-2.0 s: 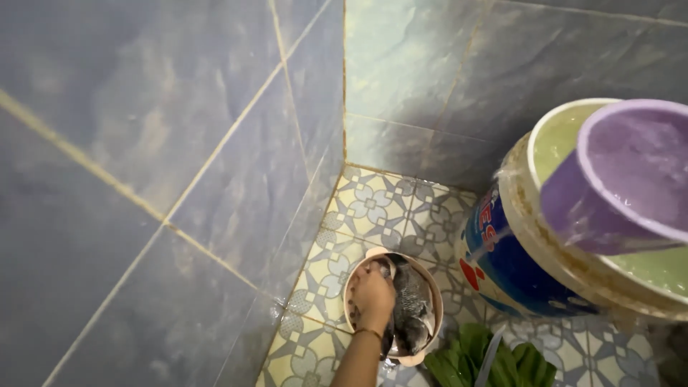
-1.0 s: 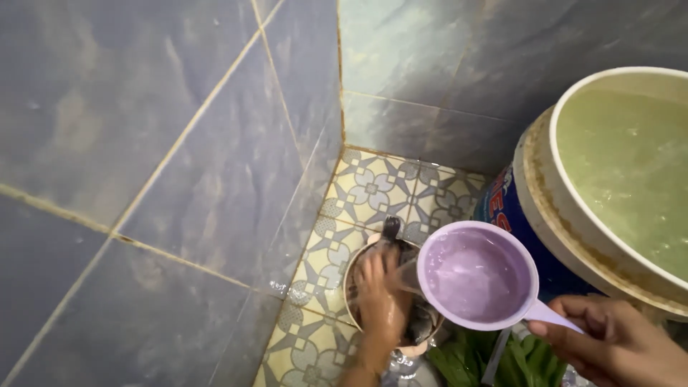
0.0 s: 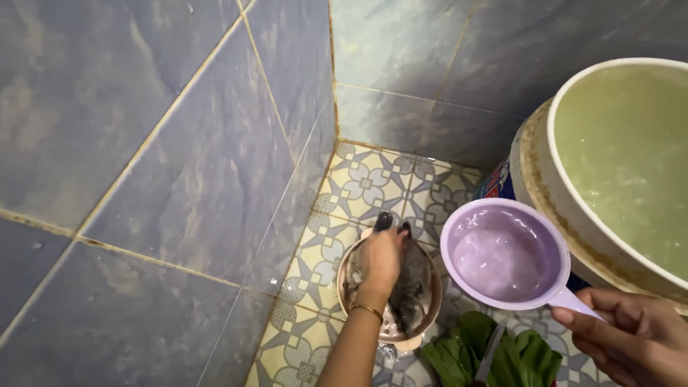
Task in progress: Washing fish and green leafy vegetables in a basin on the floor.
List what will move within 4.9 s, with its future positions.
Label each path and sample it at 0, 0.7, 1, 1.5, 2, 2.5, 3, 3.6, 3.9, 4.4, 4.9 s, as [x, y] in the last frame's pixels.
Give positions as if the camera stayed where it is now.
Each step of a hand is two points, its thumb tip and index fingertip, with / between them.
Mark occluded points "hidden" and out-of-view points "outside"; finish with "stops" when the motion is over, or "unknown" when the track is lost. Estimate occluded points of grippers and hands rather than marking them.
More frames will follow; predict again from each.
purple plastic water dipper: [505, 255] [485, 256] [488, 256] [468, 259] [454, 248] [680, 134] outside stops
round peach colander: [389, 289] [389, 289] [389, 289] [389, 289] [389, 289] [385, 291] [375, 302] [386, 291] [387, 270] [395, 260] [390, 260]
whole silvery fish: [363, 275] [360, 274] [360, 274] [360, 274] [360, 274] [360, 274] [350, 288] [342, 283] [346, 259] [353, 254] [345, 251]
whole dark gray fish: [411, 286] [411, 286] [411, 286] [411, 286] [411, 286] [411, 286] [394, 306] [424, 314] [430, 274] [425, 257] [420, 263]
left hand: [405, 233]/[400, 243] [431, 266]/[432, 241] [428, 277]/[415, 255] [427, 294]/[373, 250] [413, 296]/[394, 264] [340, 283]/[340, 286] [320, 297]/[322, 291] [299, 277]/[301, 248] [298, 259]/[299, 234] [305, 264]/[299, 239] [293, 259]/[297, 230]
right hand: [562, 314]/[579, 327] [543, 313]/[556, 319] [544, 312]/[557, 320] [517, 306]/[532, 313] [486, 296]/[495, 285] [550, 275]/[568, 280] [485, 303]/[485, 282] [479, 264]/[455, 226] [485, 244]/[451, 211] [483, 239]/[451, 223] [489, 246]/[475, 227]

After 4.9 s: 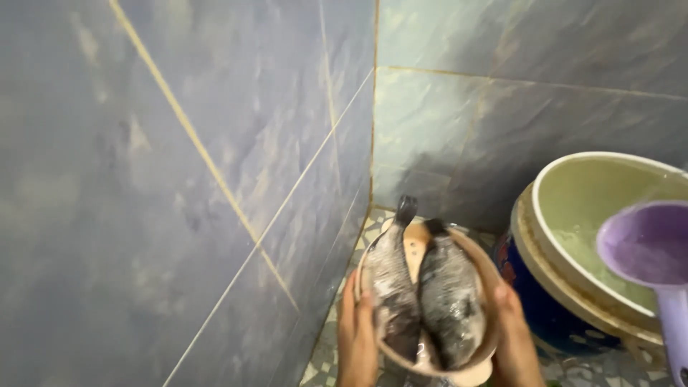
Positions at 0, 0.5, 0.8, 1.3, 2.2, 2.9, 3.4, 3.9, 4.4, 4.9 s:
purple plastic water dipper: [649, 247] [649, 247] [649, 247] outside outside outside outside outside outside outside
round peach colander: [427, 299] [422, 294] [413, 305] [370, 335] [382, 332] stops
whole silvery fish: [392, 290] [389, 290] [383, 300] [348, 327] [359, 326] stops
whole dark gray fish: [450, 299] [449, 296] [435, 304] [390, 337] [404, 333] stops
wooden-handled knife: outside outside outside outside outside [478, 363] [396, 323] [404, 327] stops
bunch of bok choy: outside outside outside outside outside outside outside [502, 361] [506, 368] [508, 376]
magenta plastic basket: hidden hidden hidden outside outside outside outside [514, 381] outside outside
left hand: [358, 291]/[358, 272] [359, 292]/[358, 275] [355, 296]/[359, 290] [335, 331]/[329, 328] outside outside [429, 362]/[405, 351] outside/[487, 355] [499, 366]/[482, 356] [515, 381]/[517, 374]
right hand: [501, 289]/[491, 277] [496, 294]/[485, 278] [465, 305]/[465, 293] outside outside outside unknown

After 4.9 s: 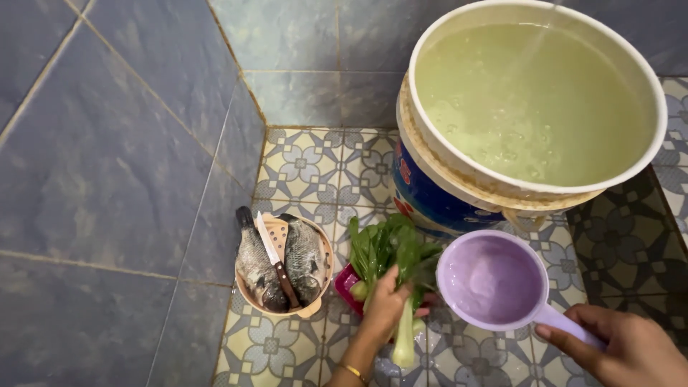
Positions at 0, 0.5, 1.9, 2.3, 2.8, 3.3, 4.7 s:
purple plastic water dipper: [493, 281] [489, 279] [489, 285] [495, 272] [491, 274] [499, 274] [454, 248]
bunch of bok choy: [400, 274] [394, 275] [397, 276] [399, 279] [401, 274] [398, 266] [386, 252]
left hand: [413, 274]/[417, 265] [397, 257]/[403, 262] [405, 275]/[400, 264] [412, 279]/[413, 288] [432, 276]/[426, 284] [411, 289]/[393, 270] [401, 286]/[385, 254]
right hand: [543, 336]/[565, 345] [539, 336]/[562, 347] [544, 345]/[565, 344] [542, 329]/[569, 334] [541, 332]/[565, 336] [552, 331]/[577, 341] [489, 312]/[507, 319]

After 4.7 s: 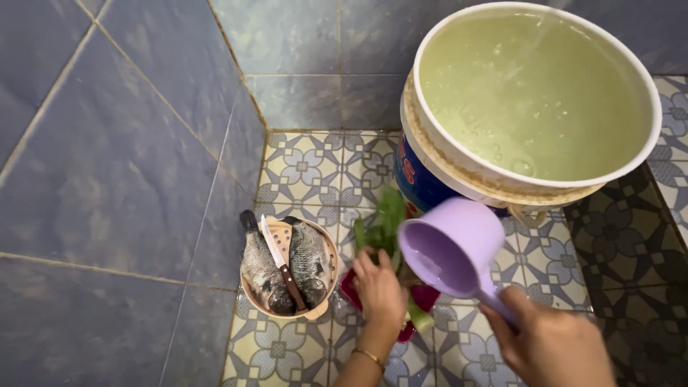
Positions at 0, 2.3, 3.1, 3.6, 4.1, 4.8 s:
purple plastic water dipper: [453, 248] [472, 289] [458, 300] [447, 300] [436, 290] [445, 264]
bunch of bok choy: [387, 253] [382, 269] [380, 273] [381, 272] [375, 276] [376, 267]
left hand: [401, 287]/[383, 255] [380, 294]/[375, 291] [377, 291]/[380, 304] [385, 314]/[387, 298] [363, 298]/[363, 318] [401, 292]/[347, 255]
right hand: [489, 311]/[507, 318] [578, 310]/[594, 323] [514, 332]/[534, 343] [497, 330]/[516, 346] [482, 321]/[500, 327] [489, 296]/[508, 303]

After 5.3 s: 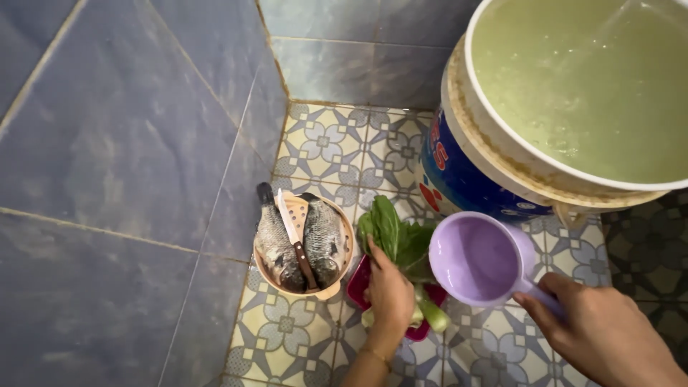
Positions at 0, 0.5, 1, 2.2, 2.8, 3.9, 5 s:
purple plastic water dipper: [480, 259] [470, 253] outside [649, 44] stops
bunch of bok choy: [401, 258] [395, 252] [406, 249] [408, 277] [401, 280] [400, 280] [406, 282]
left hand: [405, 277]/[370, 240] [410, 287]/[381, 249] [410, 286]/[380, 256] [414, 298]/[385, 273] [414, 297]/[387, 261] [379, 265]/[389, 279] [391, 281]/[387, 270]
right hand: [524, 302]/[544, 311] [499, 304]/[511, 297] [665, 262]/[682, 257] [420, 275]/[427, 268] [400, 258]/[409, 244] [394, 291]/[422, 239] [379, 272]/[418, 250]

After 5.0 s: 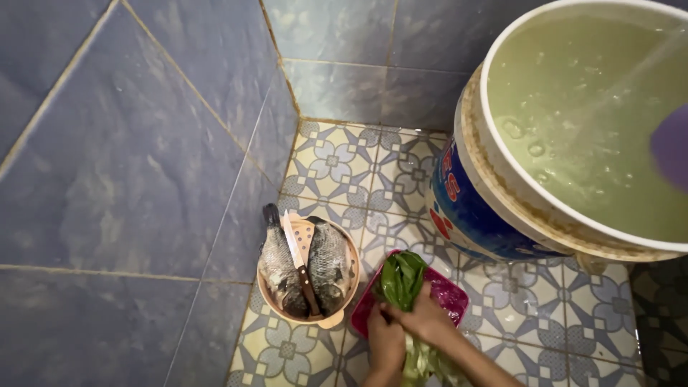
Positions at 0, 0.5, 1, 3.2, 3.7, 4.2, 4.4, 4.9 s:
purple plastic water dipper: [672, 148] [672, 148] [672, 148] [638, 105] [596, 223] [552, 345] [514, 367] [500, 346]
bunch of bok choy: [410, 312] [402, 311] [409, 308] [411, 270] stops
left hand: [394, 310]/[390, 298] [410, 279]/[387, 296] [431, 319]/[406, 301] [434, 276]/[384, 244] [369, 339]/[423, 301] [399, 345]/[446, 328] [408, 340]/[416, 322] [439, 378]/[426, 323]
right hand: [382, 303]/[423, 278] [420, 318]/[404, 289] [440, 327]/[433, 324] [652, 141]/[679, 150] unknown

